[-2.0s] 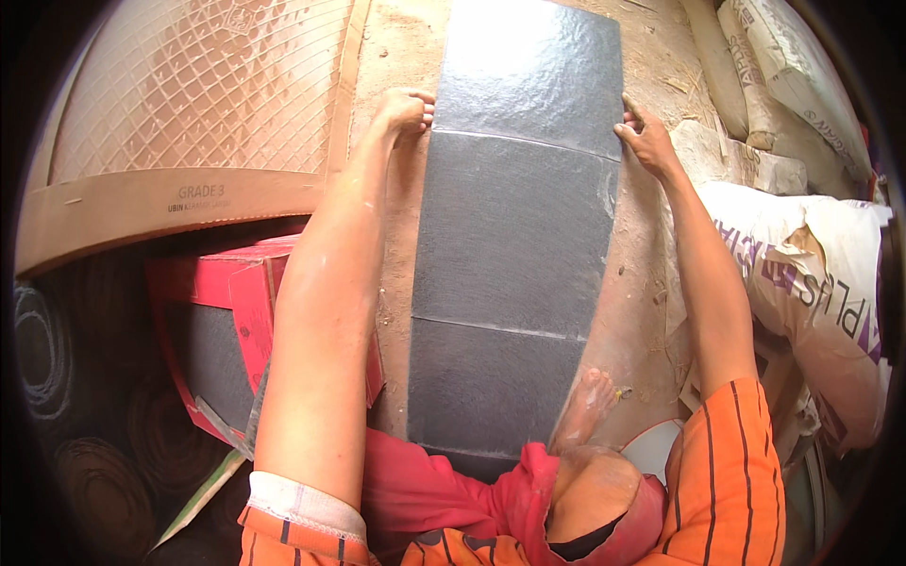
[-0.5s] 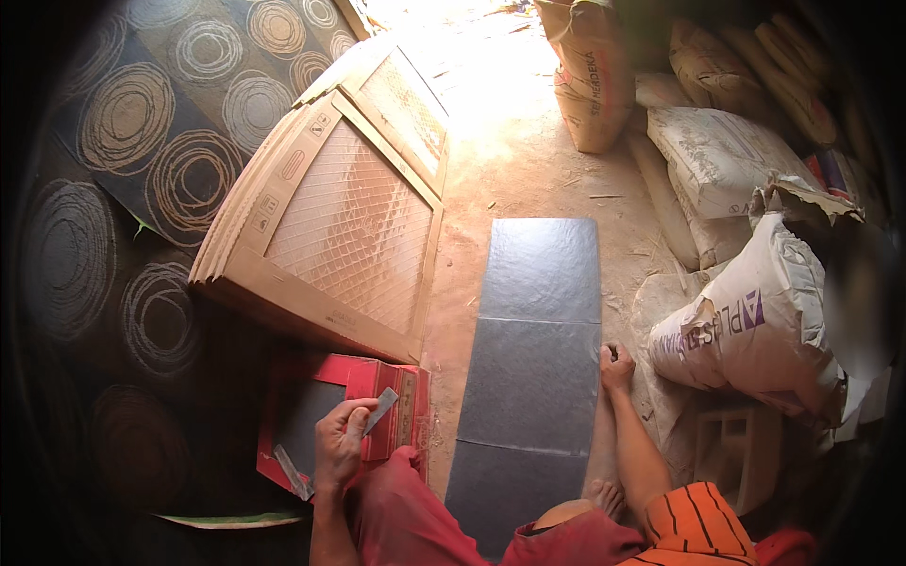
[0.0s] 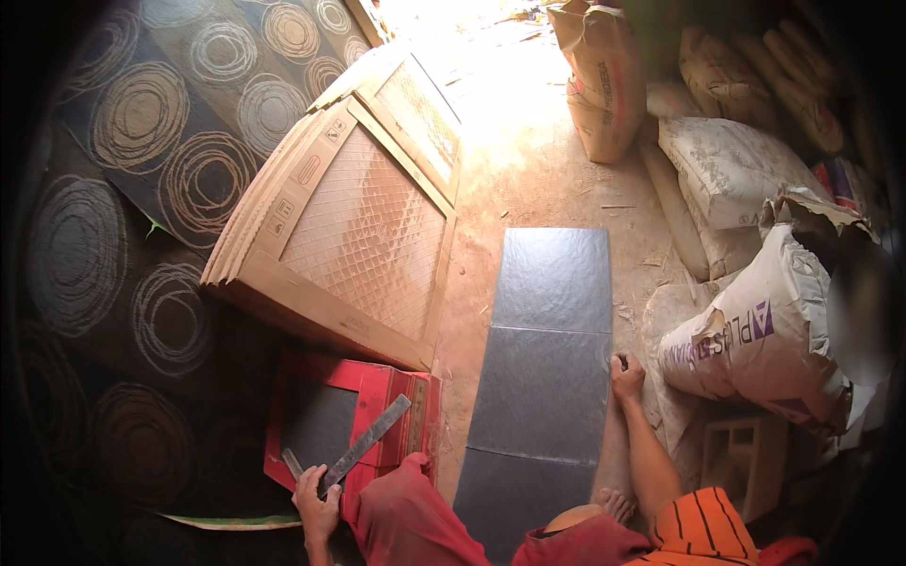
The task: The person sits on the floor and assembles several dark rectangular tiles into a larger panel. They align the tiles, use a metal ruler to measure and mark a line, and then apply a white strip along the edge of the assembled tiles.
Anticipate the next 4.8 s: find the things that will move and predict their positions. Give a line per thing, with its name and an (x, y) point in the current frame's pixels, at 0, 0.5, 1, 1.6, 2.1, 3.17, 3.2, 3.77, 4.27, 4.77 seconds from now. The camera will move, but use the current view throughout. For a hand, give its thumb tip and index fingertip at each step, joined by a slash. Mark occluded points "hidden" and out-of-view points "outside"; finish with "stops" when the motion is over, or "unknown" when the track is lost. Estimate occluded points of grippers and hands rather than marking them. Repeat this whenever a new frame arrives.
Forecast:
metal L-shaped square ruler: (360, 447) (348, 429) (346, 427) (325, 427) (231, 479) (439, 297) (438, 299) (489, 383) (468, 553) outside
left hand: (335, 490)/(323, 471) (331, 482)/(319, 469) (330, 478)/(319, 467) (322, 480)/(307, 471) (272, 505)/(258, 501) (413, 379)/(423, 381) (415, 380)/(425, 381) (460, 433)/(474, 429) outside unknown
right hand: (616, 357)/(616, 355) (616, 358)/(615, 357) (615, 358)/(614, 356) (620, 342)/(619, 347) (518, 340)/(525, 344) (593, 495)/(598, 488) (598, 501)/(603, 495) (592, 535)/(598, 530) unknown

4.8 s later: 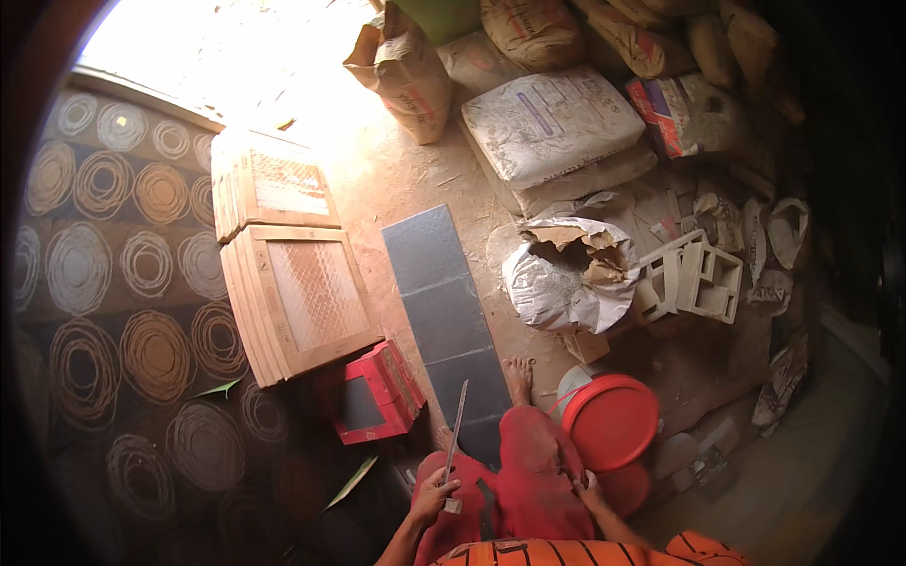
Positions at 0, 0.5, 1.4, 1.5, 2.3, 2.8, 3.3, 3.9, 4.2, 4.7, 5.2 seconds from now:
metal L-shaped square ruler: (456, 433) (493, 358) (470, 398) (468, 398) (322, 428) (342, 455) (373, 489) (383, 469) (390, 483) (429, 540) (432, 533)
left hand: (461, 480)/(456, 466) (490, 433)/(485, 413) (370, 431)/(373, 425) (369, 431)/(371, 425) (339, 465)/(348, 458) (340, 482)/(346, 479) (362, 499)/(361, 501) (366, 481)/(367, 479) (372, 501)/(372, 498) (418, 554)/(416, 553) (431, 552)/(432, 546)
right hand: (574, 476)/(584, 470) (503, 474)/(501, 431) (463, 484)/(471, 456) (461, 485)/(470, 458) (598, 465)/(601, 460) (476, 508)/(481, 494) (485, 552)/(486, 540) unknown

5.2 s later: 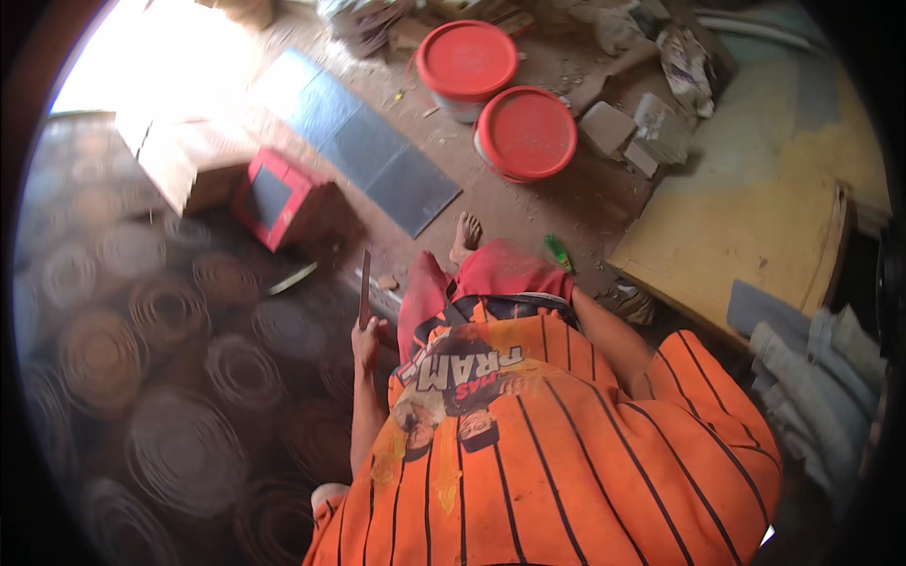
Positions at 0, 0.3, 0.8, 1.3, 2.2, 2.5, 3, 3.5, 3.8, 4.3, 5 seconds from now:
metal L-shaped square ruler: (365, 289) (386, 296) (381, 285) (395, 253) (426, 227) (426, 227) (426, 227) (427, 229) (428, 229) (427, 226) (443, 251)
left hand: (374, 317)/(375, 312) (382, 328)/(383, 324) (366, 321)/(372, 323) (375, 282)/(377, 278) (397, 227)/(399, 233) (398, 226)/(399, 232) (396, 227)/(397, 233) (394, 229)/(396, 234) (394, 229)/(396, 234) (395, 227)/(397, 233) (419, 244)/(416, 251)

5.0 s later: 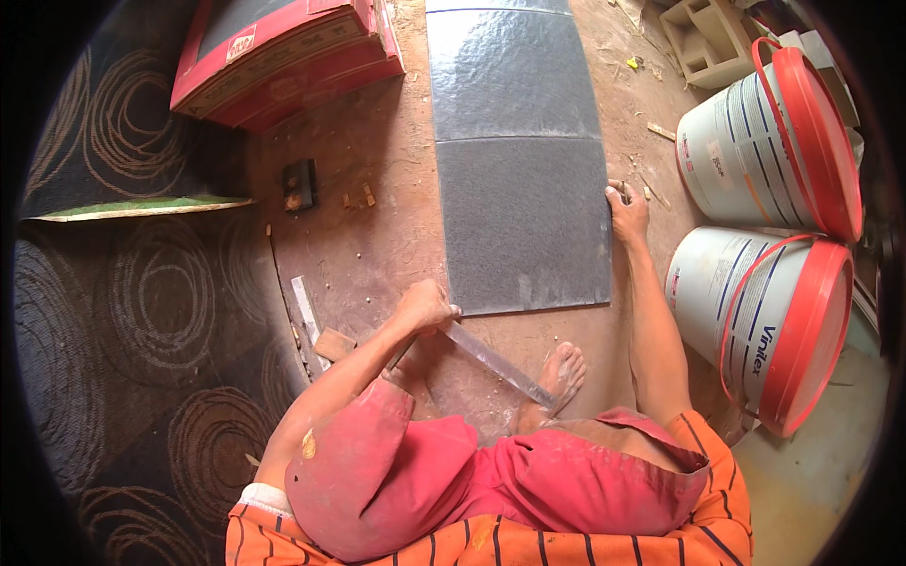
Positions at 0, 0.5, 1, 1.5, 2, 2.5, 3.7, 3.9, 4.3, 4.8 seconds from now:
metal L-shaped square ruler: (491, 359) (501, 367) (501, 364) (495, 369) (489, 353) (514, 310) (526, 307) stops
small dark marking tool: (624, 192) (625, 195) (623, 193) (613, 194) (637, 218) (606, 314) (615, 311) stops
left hand: (457, 312)/(441, 321) (462, 321)/(454, 336) (460, 319)/(453, 336) (455, 320)/(451, 336) (443, 315)/(429, 325) (446, 310)/(443, 308) (457, 306)/(436, 304) (457, 306)/(435, 306) (458, 305)/(433, 305) (464, 318)/(465, 304)
right hand: (609, 189)/(607, 183) (609, 190)/(608, 184) (608, 190)/(605, 183) (602, 190)/(601, 184) (623, 217)/(624, 216) (598, 312)/(592, 316) (603, 304)/(605, 300) stops

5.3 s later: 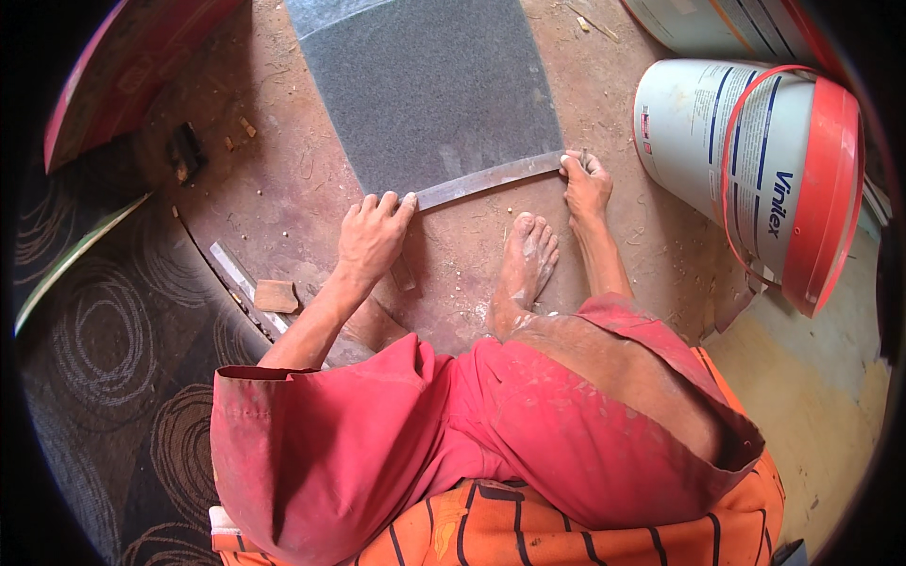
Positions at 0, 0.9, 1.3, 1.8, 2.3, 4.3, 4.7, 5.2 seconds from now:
metal L-shaped square ruler: (473, 184) (489, 179) (491, 179) (485, 180) (469, 184) (419, 209) stops
small dark marking tool: (583, 161) (577, 161) (576, 162) (580, 162) (585, 156) (437, 186) stops
right hand: (565, 158)/(566, 155) (561, 159)/(559, 156) (559, 160)/(558, 156) (564, 161)/(561, 158) (571, 143)/(564, 132) (432, 189)/(434, 183) stops

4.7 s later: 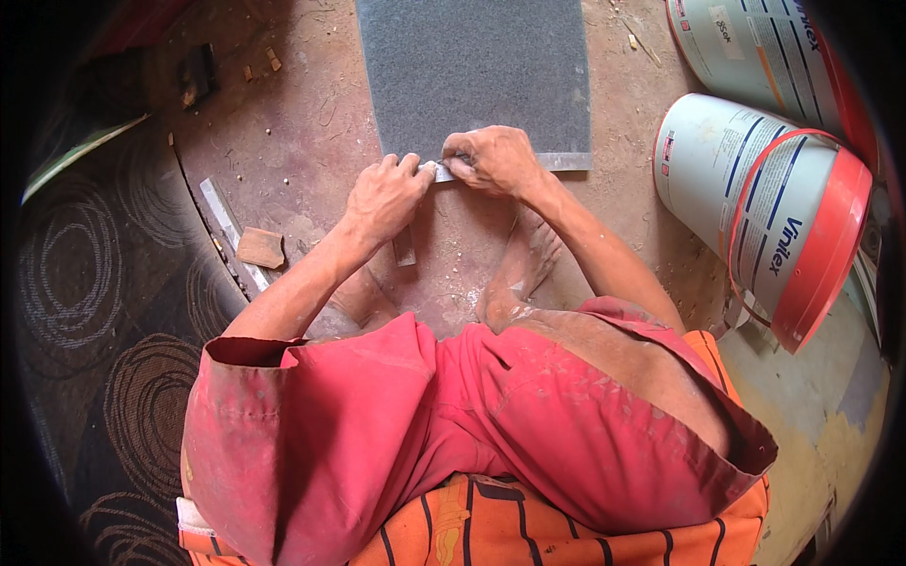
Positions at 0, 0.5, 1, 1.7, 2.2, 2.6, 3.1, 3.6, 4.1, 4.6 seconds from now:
left hand: (415, 187)/(423, 171) (411, 189)/(427, 167) (414, 187)/(422, 172) (415, 185)/(428, 169) (408, 159)/(411, 104) (415, 156)/(415, 96) stops

